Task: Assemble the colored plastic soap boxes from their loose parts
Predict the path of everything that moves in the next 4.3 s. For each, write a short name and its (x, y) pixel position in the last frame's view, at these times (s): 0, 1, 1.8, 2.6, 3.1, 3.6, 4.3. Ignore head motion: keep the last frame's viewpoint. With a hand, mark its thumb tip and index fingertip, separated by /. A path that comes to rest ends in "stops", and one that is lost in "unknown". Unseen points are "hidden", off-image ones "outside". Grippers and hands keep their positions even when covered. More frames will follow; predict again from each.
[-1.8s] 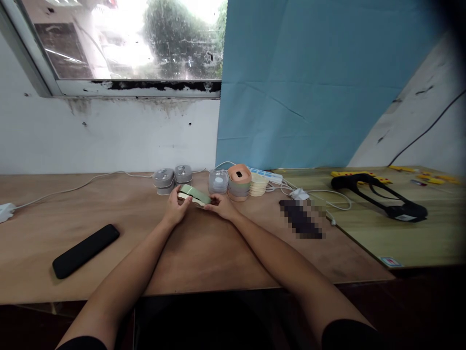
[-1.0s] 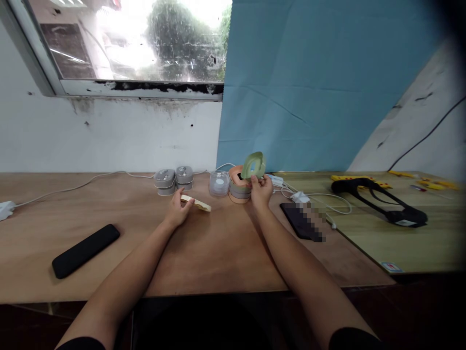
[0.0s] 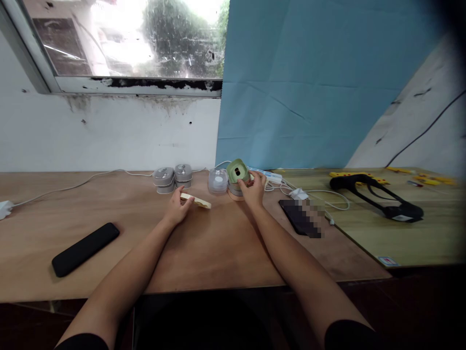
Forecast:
cream soap box base: (196, 200) (193, 197) (268, 170) (259, 176) stops
clear soap box lid: (163, 174) (163, 174) (163, 174) (163, 174) (165, 174) (187, 183) (203, 204)
gray soap box tray: (163, 178) (163, 178) (163, 178) (163, 178) (166, 178) (188, 187) (203, 208)
left hand: (192, 197)/(185, 185) (180, 188)/(186, 197) (179, 188)/(184, 194) (180, 191)/(175, 186) (173, 179)/(160, 170) (187, 196)/(178, 182) (199, 221)/(194, 195)
right hand: (240, 180)/(248, 171) (204, 212)/(200, 203) (269, 181)/(266, 176) (267, 181)/(269, 176) (270, 181)/(271, 177) (227, 192)/(230, 182) (206, 216)/(206, 197)

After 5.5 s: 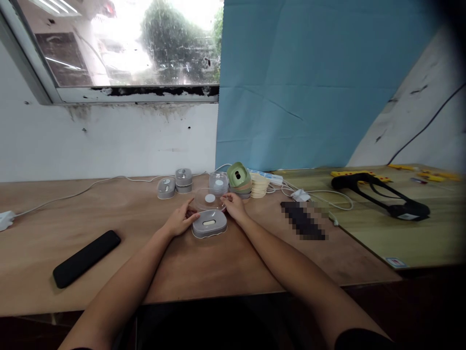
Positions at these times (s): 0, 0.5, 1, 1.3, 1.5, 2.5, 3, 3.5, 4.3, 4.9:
clear soap box lid: (210, 198) (206, 194) (215, 178) (219, 179) stops
gray soap box tray: (209, 223) (209, 223) (209, 223) (209, 223) (209, 223) (207, 212) (211, 202) (214, 200) (247, 171) (234, 172)
cream soap box base: (210, 235) (210, 235) (210, 235) (210, 235) (210, 235) (207, 219) (203, 211) (204, 212) (212, 216) (211, 217)
left hand: (198, 215)/(195, 198) (201, 206)/(199, 196) (213, 186)/(209, 178) (218, 185)/(211, 172) (221, 187)/(210, 173) (205, 224)/(198, 197) (200, 212)/(192, 192) (198, 208)/(196, 200) (199, 207)/(195, 217) (199, 207)/(195, 217)
right hand: (220, 197)/(223, 197) (215, 197)/(216, 193) (215, 198)/(216, 190) (212, 201)/(212, 195) (212, 202)/(212, 195) (208, 227)/(205, 207) (218, 197)/(211, 199) (215, 199)/(217, 188) (250, 177)/(260, 166) (235, 164)/(239, 165)

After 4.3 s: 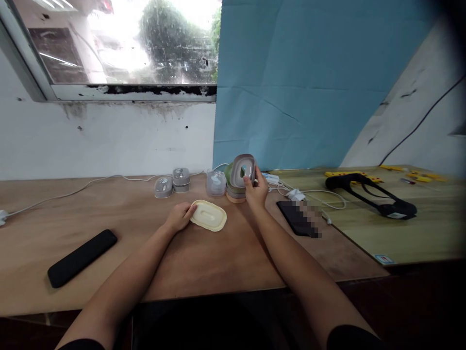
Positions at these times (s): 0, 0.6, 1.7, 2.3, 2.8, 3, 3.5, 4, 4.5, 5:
gray soap box tray: (243, 171) (230, 171) stops
cream soap box base: (208, 215) (207, 216) (200, 197) (258, 177) (254, 177) stops
left hand: (196, 206)/(192, 216) (196, 206)/(192, 216) (177, 194)/(187, 203) (181, 195)/(188, 204) (181, 195)/(189, 204) (180, 195)/(188, 204) (181, 195)/(189, 204) (185, 197)/(189, 205) (176, 196)/(174, 193) (172, 196)/(164, 188)
right hand: (246, 176)/(256, 167) (232, 164)/(236, 165) (211, 214)/(212, 201) (261, 181)/(266, 177) (255, 183)/(259, 176) (256, 184)/(257, 178) (256, 185)/(258, 179) (258, 182)/(260, 176) (263, 183)/(261, 179) (263, 184)/(260, 181)

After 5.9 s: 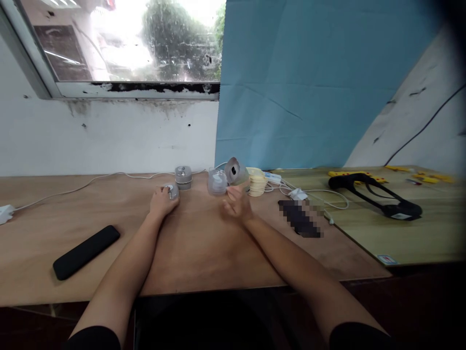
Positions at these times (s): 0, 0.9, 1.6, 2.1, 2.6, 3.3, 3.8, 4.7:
clear soap box lid: (170, 191) (208, 208) (209, 204) (217, 206) (206, 166) (217, 176) stops
gray soap box tray: (172, 193) (208, 212) (207, 213) (206, 213) (206, 213) (203, 211) (206, 207) (208, 205)
left hand: (177, 198)/(170, 188) (206, 224)/(208, 204) (203, 211)/(206, 198) (204, 220)/(212, 205) (206, 182)/(202, 181) (206, 182)/(201, 175) (205, 219)/(194, 192) (207, 227)/(198, 190)
right hand: (225, 201)/(227, 189) (212, 221)/(209, 197) (222, 199)/(218, 195) (225, 192)/(227, 196) (221, 198)/(221, 203) (212, 213)/(212, 200) (211, 213)/(211, 206) (215, 203)/(218, 203)

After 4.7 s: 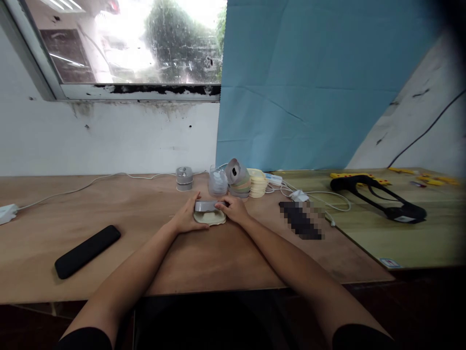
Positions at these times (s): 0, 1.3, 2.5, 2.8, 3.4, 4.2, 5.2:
gray soap box tray: (208, 206) (237, 214) (243, 205) stops
cream soap box base: (210, 218) (203, 211) (205, 210) (210, 204) (265, 191) (264, 207) (264, 207)
left hand: (207, 228)/(198, 191) (200, 224)/(197, 198) (203, 217)/(200, 201) (198, 212)/(199, 195) (200, 209)/(202, 204) (202, 211)/(203, 207) (195, 197)/(193, 189)
right hand: (215, 204)/(218, 204) (235, 199)/(243, 207) (213, 220)/(212, 206) (220, 208)/(216, 204) (278, 177)/(274, 183) (259, 183)/(263, 192) (219, 206)/(225, 210)

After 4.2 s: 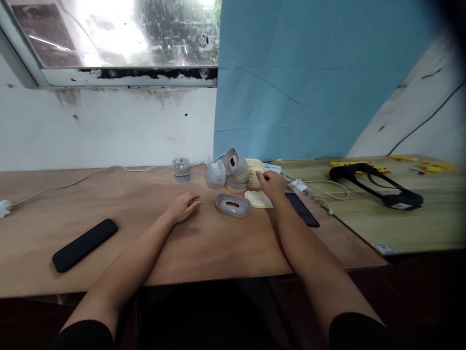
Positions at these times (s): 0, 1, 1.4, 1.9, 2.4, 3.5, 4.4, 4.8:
clear soap box lid: (181, 163) (181, 163) (184, 165) (182, 174) (187, 190) (199, 207) (214, 169) (215, 168)
gray soap box tray with base: (181, 167) (181, 167) (185, 169) (183, 178) (180, 193) stops
left hand: (200, 203)/(201, 198) (193, 189)/(191, 181) (190, 173)/(184, 161) (185, 183)/(182, 174) (191, 204)/(191, 192) (186, 198)/(188, 191) (180, 193)/(183, 193) (184, 196)/(186, 197)
right hand: (258, 173)/(262, 182) (217, 198)/(223, 201) (211, 208)/(214, 207) (211, 203)/(212, 202) (202, 214)/(203, 213) (212, 201)/(209, 192) (217, 173)/(217, 174) (220, 165)/(220, 163)

